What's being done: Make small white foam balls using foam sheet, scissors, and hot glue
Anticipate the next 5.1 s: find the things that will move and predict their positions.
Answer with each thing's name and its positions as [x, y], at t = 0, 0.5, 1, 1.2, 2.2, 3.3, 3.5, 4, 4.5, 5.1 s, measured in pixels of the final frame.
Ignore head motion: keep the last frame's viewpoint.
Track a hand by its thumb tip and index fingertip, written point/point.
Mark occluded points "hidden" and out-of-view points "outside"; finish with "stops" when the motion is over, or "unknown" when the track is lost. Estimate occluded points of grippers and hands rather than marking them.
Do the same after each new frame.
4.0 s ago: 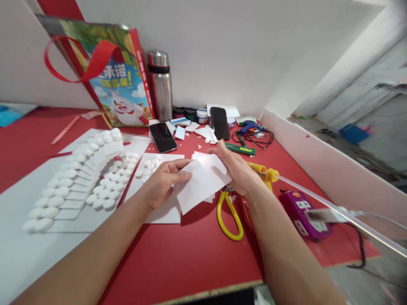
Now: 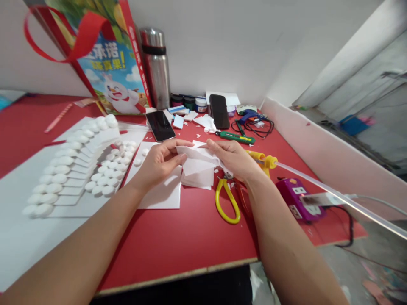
thin white sheet: [198, 156] [196, 165] [199, 165] [199, 165] [205, 176] [206, 176] [206, 176] [198, 164] [198, 158] [195, 160]
left hand: [191, 156]/[194, 147] [184, 154]/[189, 152] [190, 155]/[192, 152] [182, 155]/[191, 152] [188, 158]/[193, 155] [194, 155]/[189, 155] [195, 157]/[189, 158] [195, 158]/[190, 156] [190, 145]/[187, 153] [192, 158]/[185, 171]
right hand: [204, 140]/[203, 157] [201, 160]/[199, 158] [205, 160]/[201, 160] [202, 154]/[197, 153] [193, 156]/[193, 158] [187, 162]/[195, 159] [188, 159]/[192, 163] [191, 157]/[195, 168] [192, 152]/[194, 162] [191, 161]/[193, 169]

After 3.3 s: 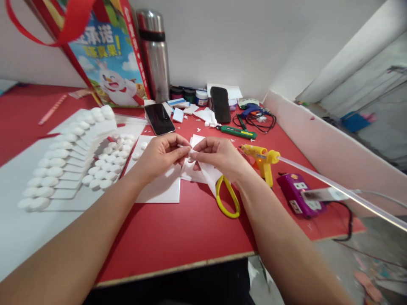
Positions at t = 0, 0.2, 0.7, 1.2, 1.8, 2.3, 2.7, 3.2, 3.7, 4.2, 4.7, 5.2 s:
thin white sheet: [207, 170] [207, 171] [199, 159] [199, 152] [195, 154] [196, 152] [187, 157] [194, 157] [184, 154] [189, 150] [201, 164] [200, 161]
left hand: [195, 149]/[190, 149] [195, 151]/[190, 151] [195, 152]/[191, 150] [190, 139]/[187, 147] [192, 152]/[186, 165] [191, 146]/[188, 162] [187, 153]/[182, 162] [193, 154]/[185, 163] [187, 152]/[184, 163] [190, 148]/[186, 155] [184, 149]/[188, 153] [191, 150]/[197, 151]
right hand: [187, 156]/[195, 153] [188, 153]/[192, 157] [191, 151]/[196, 162] [193, 146]/[194, 156] [191, 155]/[193, 163] [195, 154]/[199, 162] [191, 158]/[193, 162] [196, 153]/[198, 163] [192, 155]/[193, 161] [193, 148]/[194, 156] [192, 146]/[198, 157] [193, 149]/[195, 158]

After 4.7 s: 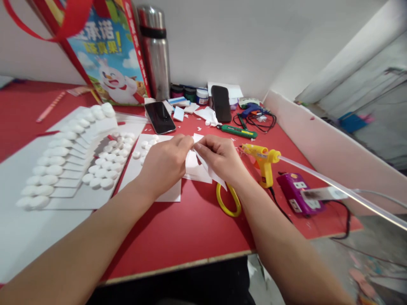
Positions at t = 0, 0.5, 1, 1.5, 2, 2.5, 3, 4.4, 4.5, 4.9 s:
thin white sheet: [202, 163] [202, 160] [203, 164] [212, 166] [210, 167] [201, 164] [200, 163] [202, 166] [204, 164] [211, 162]
left hand: [185, 148]/[189, 152] [193, 149]/[198, 149] [193, 145]/[196, 145] [194, 145]/[195, 144] [194, 145]/[196, 145] [195, 148]/[197, 150] [192, 148]/[198, 148] [187, 142]/[193, 144] stops
right hand: [193, 144]/[200, 156] [195, 147]/[196, 156] [201, 137]/[193, 147] [198, 142]/[197, 148] [194, 146]/[194, 149] [194, 148]/[198, 152] [192, 146]/[195, 149] [197, 147]/[178, 152] [198, 148]/[180, 151] [198, 139]/[189, 145]

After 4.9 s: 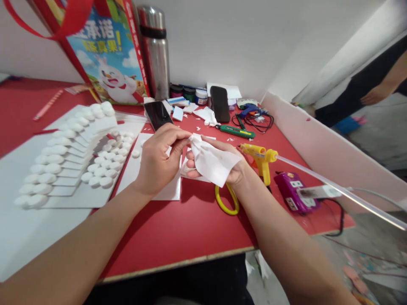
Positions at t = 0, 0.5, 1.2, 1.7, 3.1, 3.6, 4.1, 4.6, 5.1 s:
thin white sheet: [211, 161] [205, 161] [200, 160] [198, 159] [200, 161] [196, 157] [200, 157] [207, 159] [208, 157]
left hand: [186, 138]/[194, 141] [188, 140]/[195, 141] [189, 145]/[198, 141] [195, 140]/[194, 142] [191, 143]/[196, 143] [190, 142]/[195, 143] [197, 143]/[203, 140] [193, 144]/[201, 143] [195, 143]/[202, 144]
right hand: [198, 138]/[188, 144] [195, 146]/[194, 143] [191, 142]/[197, 148] [192, 141]/[192, 147] [190, 142]/[196, 149] [192, 143]/[195, 153] [195, 143]/[192, 146] [205, 125]/[203, 145] [199, 131]/[198, 146]

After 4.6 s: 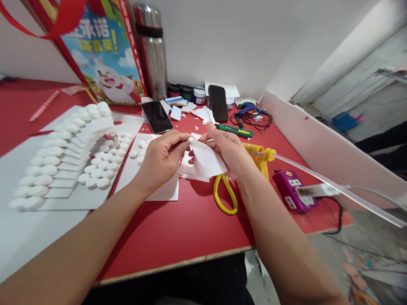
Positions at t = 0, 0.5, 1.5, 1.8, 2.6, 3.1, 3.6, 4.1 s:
thin white sheet: [205, 158] [206, 157] [208, 158] [200, 153] [197, 158] [200, 155] [193, 152] [198, 151]
right hand: [203, 124]/[200, 144] [197, 131]/[195, 145] [194, 138]/[195, 143] [191, 142]/[196, 144] stops

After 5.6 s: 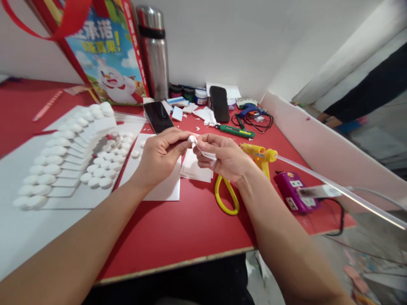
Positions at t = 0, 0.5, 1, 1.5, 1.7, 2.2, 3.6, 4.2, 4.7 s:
thin white sheet: [197, 146] [192, 141] [193, 140] [193, 138] [193, 138] [194, 140] [195, 141] [193, 142] [200, 144]
left hand: [195, 141]/[200, 143] [195, 141]/[198, 140] [197, 142]/[198, 139] [191, 141]/[196, 135] [191, 144]/[198, 133] [193, 143]/[203, 140] [199, 142]/[199, 139] stops
right hand: [195, 143]/[198, 145] [191, 140]/[199, 145] [195, 141]/[200, 146] [191, 141]/[193, 146] [191, 140]/[194, 145] [193, 141]/[195, 144] [192, 142]/[196, 148] [195, 137]/[195, 147] [200, 134]/[196, 143]

